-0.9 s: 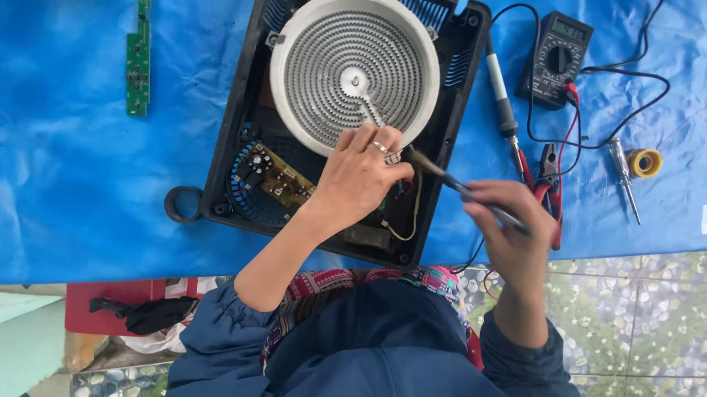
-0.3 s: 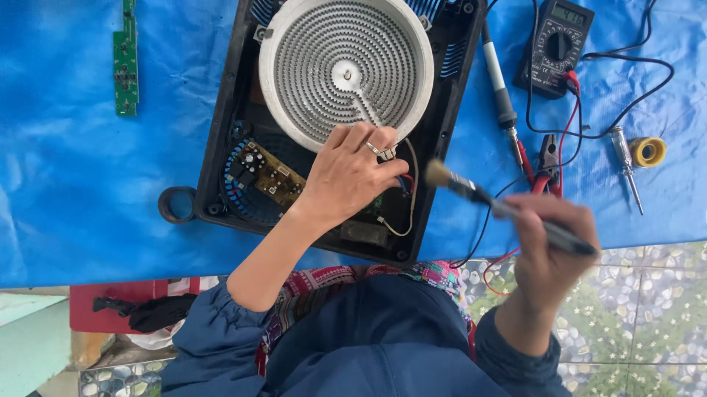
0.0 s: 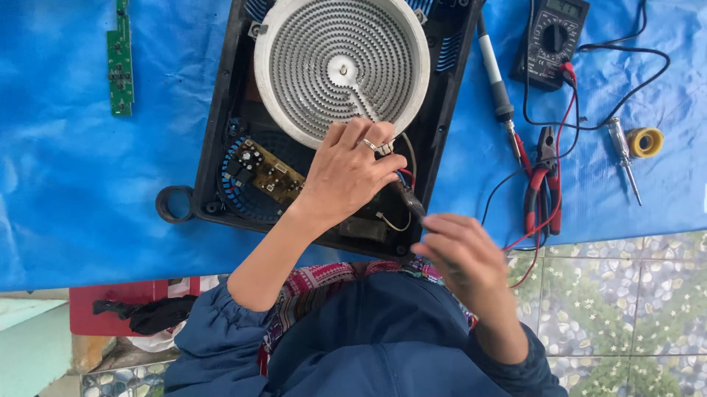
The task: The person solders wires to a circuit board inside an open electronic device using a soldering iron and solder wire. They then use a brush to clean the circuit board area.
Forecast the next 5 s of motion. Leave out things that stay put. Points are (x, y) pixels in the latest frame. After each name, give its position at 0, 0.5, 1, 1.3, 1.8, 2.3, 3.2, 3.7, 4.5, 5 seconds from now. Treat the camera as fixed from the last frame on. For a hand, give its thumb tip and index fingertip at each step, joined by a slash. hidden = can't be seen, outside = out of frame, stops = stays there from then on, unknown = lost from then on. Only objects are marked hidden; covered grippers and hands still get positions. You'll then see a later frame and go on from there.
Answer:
paintbrush with dark handle: (425, 221) (404, 219) (380, 215) (403, 247) (424, 244) (479, 274) (445, 223) (444, 200) (441, 193) (443, 187)
white wire with small connector: (414, 182) (414, 182) (414, 182) (414, 182) (414, 182) (414, 182) (416, 181) (418, 162) (419, 158) (415, 154)
left hand: (398, 173)/(394, 162) (360, 215)/(363, 207) (359, 222)/(348, 230) (359, 233)/(348, 229) (345, 210)/(347, 207) (331, 205)/(338, 194) (330, 204)/(339, 187) (331, 204)/(338, 187) (331, 204)/(338, 187) (333, 206)/(342, 198)
right hand: (414, 246)/(419, 242) (399, 260)/(390, 244) (374, 243)/(372, 243) (403, 281)/(401, 275) (419, 263)/(428, 251) (536, 313)/(503, 285) (405, 227)/(394, 215) (397, 211)/(394, 206) (390, 213)/(394, 201) (398, 205)/(383, 198)

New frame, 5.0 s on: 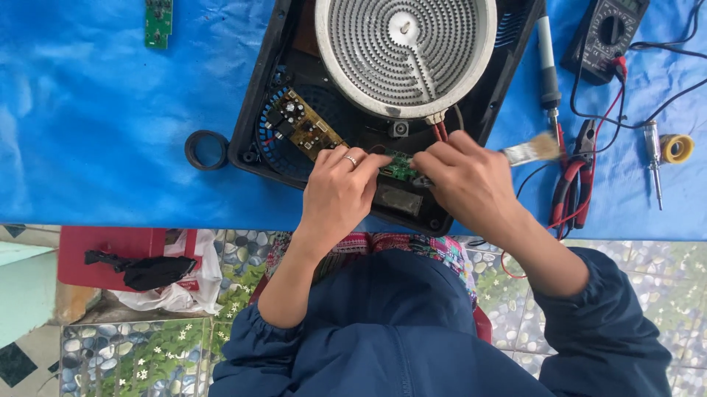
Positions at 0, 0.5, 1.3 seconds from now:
paintbrush with dark handle: (488, 162) (478, 167) (501, 205)
white wire with small connector: (461, 127) (460, 126) (464, 158)
left hand: (374, 168)/(386, 161) (378, 163)/(384, 149) (401, 202)/(393, 185)
right hand: (435, 177)/(424, 167) (424, 155)/(422, 155) (445, 205)/(442, 202)

